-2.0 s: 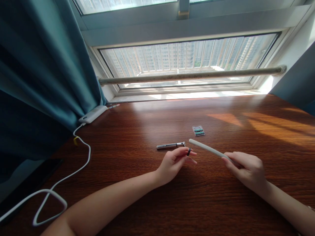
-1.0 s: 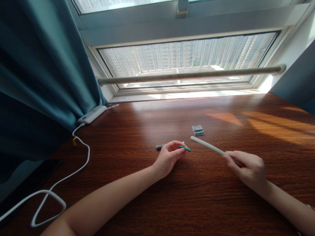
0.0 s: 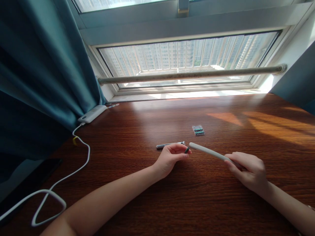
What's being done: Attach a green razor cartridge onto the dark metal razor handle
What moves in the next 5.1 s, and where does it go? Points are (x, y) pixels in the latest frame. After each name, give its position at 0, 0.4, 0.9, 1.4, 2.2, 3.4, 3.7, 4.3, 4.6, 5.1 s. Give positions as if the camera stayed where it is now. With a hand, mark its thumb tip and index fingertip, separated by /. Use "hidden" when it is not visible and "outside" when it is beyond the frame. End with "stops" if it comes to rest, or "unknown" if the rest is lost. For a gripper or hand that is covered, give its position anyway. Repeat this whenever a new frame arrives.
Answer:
white toothbrush: (213, 153) (210, 155) (213, 151) (212, 150) (220, 139) (225, 137) (225, 137) (228, 139) stops
green razor cartridge: (188, 149) (186, 151) (185, 148) (184, 148) (190, 155) (196, 162) (195, 162) (195, 160) (210, 142) (213, 138)
left hand: (189, 156)/(188, 150) (189, 157)/(186, 152) (186, 153)/(185, 147) (185, 151)/(185, 147) (191, 159)/(192, 155) (194, 165)/(199, 161) (194, 165)/(198, 161) (193, 163)/(197, 158) (191, 156)/(193, 145) (203, 139)/(197, 130)
right hand: (227, 162)/(225, 162) (225, 162)/(223, 162) (225, 161)/(224, 160) (224, 160)/(223, 160) (228, 146)/(228, 147) (233, 144)/(232, 142) (227, 147)/(224, 144) (197, 163)/(193, 159) (211, 145)/(208, 142) (215, 141)/(211, 137)

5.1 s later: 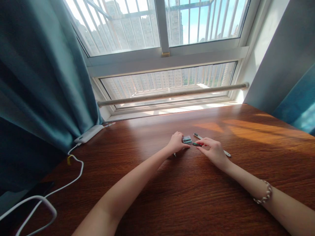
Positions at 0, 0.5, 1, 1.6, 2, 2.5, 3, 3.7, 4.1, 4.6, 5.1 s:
clear plastic cartridge tray: (187, 140) (190, 158) (188, 165) (188, 165) (186, 162) stops
green razor cartridge: (196, 144) (198, 142) (189, 158) (188, 159) (185, 157) stops
green razor cartridge: (187, 140) (189, 158) (188, 165) (186, 165) (185, 162) stops
green razor cartridge: (188, 142) (190, 163) (188, 171) (188, 170) (186, 167) stops
left hand: (191, 147)/(186, 140) (191, 169)/(187, 153) (190, 177)/(186, 158) (191, 177)/(186, 159) (188, 174)/(182, 156) stops
right hand: (198, 147)/(195, 143) (198, 145)/(197, 142) (190, 160)/(187, 158) (189, 163)/(185, 159) (193, 155)/(190, 157) (191, 158)/(189, 156) (191, 158)/(191, 157) (192, 157)/(191, 157) (191, 158)/(190, 158) (191, 160)/(191, 153) (193, 158)/(191, 152)

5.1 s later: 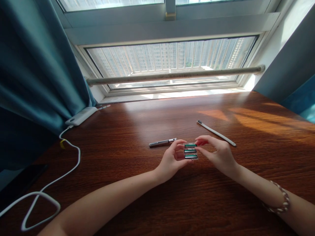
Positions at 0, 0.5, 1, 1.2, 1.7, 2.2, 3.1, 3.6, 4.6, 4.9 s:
green razor cartridge: (190, 151) (191, 152) (190, 151) (191, 151) (192, 154) (198, 144) (195, 147) stops
green razor cartridge: (191, 157) (192, 157) (192, 157) (191, 157) (191, 159) (190, 156) (189, 153) (191, 157) (190, 150) (190, 150)
right hand: (198, 147)/(197, 141) (198, 148)/(195, 138) (197, 150)/(194, 148) (195, 153)/(193, 151) (194, 155)/(193, 154) (199, 146)/(198, 146) (194, 154)/(194, 154) (195, 157)/(195, 158) (197, 154)/(192, 148) (196, 153)/(193, 149)

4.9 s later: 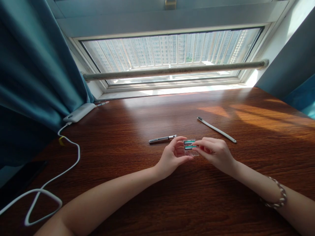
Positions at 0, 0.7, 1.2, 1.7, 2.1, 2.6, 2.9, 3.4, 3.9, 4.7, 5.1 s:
white toothbrush: (217, 130) (217, 130) (217, 130) (217, 130) (217, 130) (217, 130) (217, 130) (217, 130) (216, 129) (207, 143) (206, 144)
clear plastic cartridge tray: (191, 147) (191, 144) (190, 128) stops
green razor cartridge: (190, 142) (190, 138) (189, 125) stops
green razor cartridge: (195, 144) (195, 144) (195, 144) (196, 145) (197, 147) (194, 153) (193, 157) (194, 160) (191, 150) (186, 140) (185, 141)
green razor cartridge: (190, 147) (191, 143) (190, 128) stops
left hand: (193, 160)/(187, 141) (191, 156)/(183, 133) (190, 154)/(188, 151) (190, 151)/(188, 150) (190, 152)/(189, 150) (187, 150)/(195, 147) (188, 159)/(194, 152) (190, 166)/(196, 154) (190, 158)/(189, 142) (187, 148)/(185, 136) (187, 149)/(185, 137)
right hand: (196, 150)/(193, 146) (193, 151)/(191, 131) (192, 133)/(191, 117) (197, 148)/(191, 133) (197, 148)/(191, 133) (193, 155)/(192, 131) (193, 160)/(190, 133) (194, 161)/(190, 130) (215, 132)/(214, 128) (211, 146)/(204, 145) (209, 146)/(202, 144)

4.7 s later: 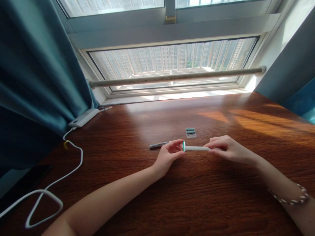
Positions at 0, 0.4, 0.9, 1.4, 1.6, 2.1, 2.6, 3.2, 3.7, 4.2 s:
left hand: (186, 154)/(184, 142) (186, 155)/(185, 143) (186, 156)/(184, 144) (188, 157)/(184, 147) (189, 158)/(184, 147) (189, 160)/(183, 148) (188, 159)/(184, 146) (187, 158)/(185, 145) (185, 154)/(184, 142) (185, 154)/(184, 141)
right hand: (210, 152)/(203, 151) (208, 152)/(201, 150) (208, 148)/(201, 144) (208, 151)/(200, 147) (208, 152)/(201, 148) (209, 150)/(201, 144) stops

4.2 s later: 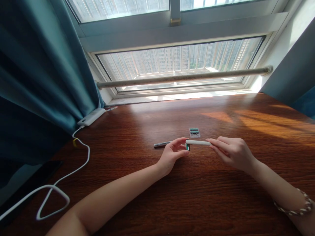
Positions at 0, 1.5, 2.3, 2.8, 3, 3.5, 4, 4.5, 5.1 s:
white toothbrush: (209, 144) (209, 141) (208, 145) (210, 154) (207, 157) (208, 156) (204, 156) (210, 150) (210, 146)
green razor cartridge: (188, 146) (188, 145) (188, 146) (193, 152) (194, 153) (197, 157) (196, 159) (188, 147) (190, 150)
left hand: (190, 152)/(188, 140) (190, 153)/(188, 141) (190, 153)/(188, 140) (194, 163)/(193, 146) (196, 163)/(195, 147) (197, 168)/(198, 151) (199, 171)/(199, 154) (192, 157)/(189, 142) (193, 160)/(191, 144)
right hand: (214, 149)/(207, 141) (214, 147)/(209, 139) (213, 150)/(208, 143) (201, 155)/(195, 158) (197, 161)/(193, 165) (198, 161)/(190, 160) (195, 164)/(201, 169) (211, 152)/(211, 149) (210, 149)/(213, 147)

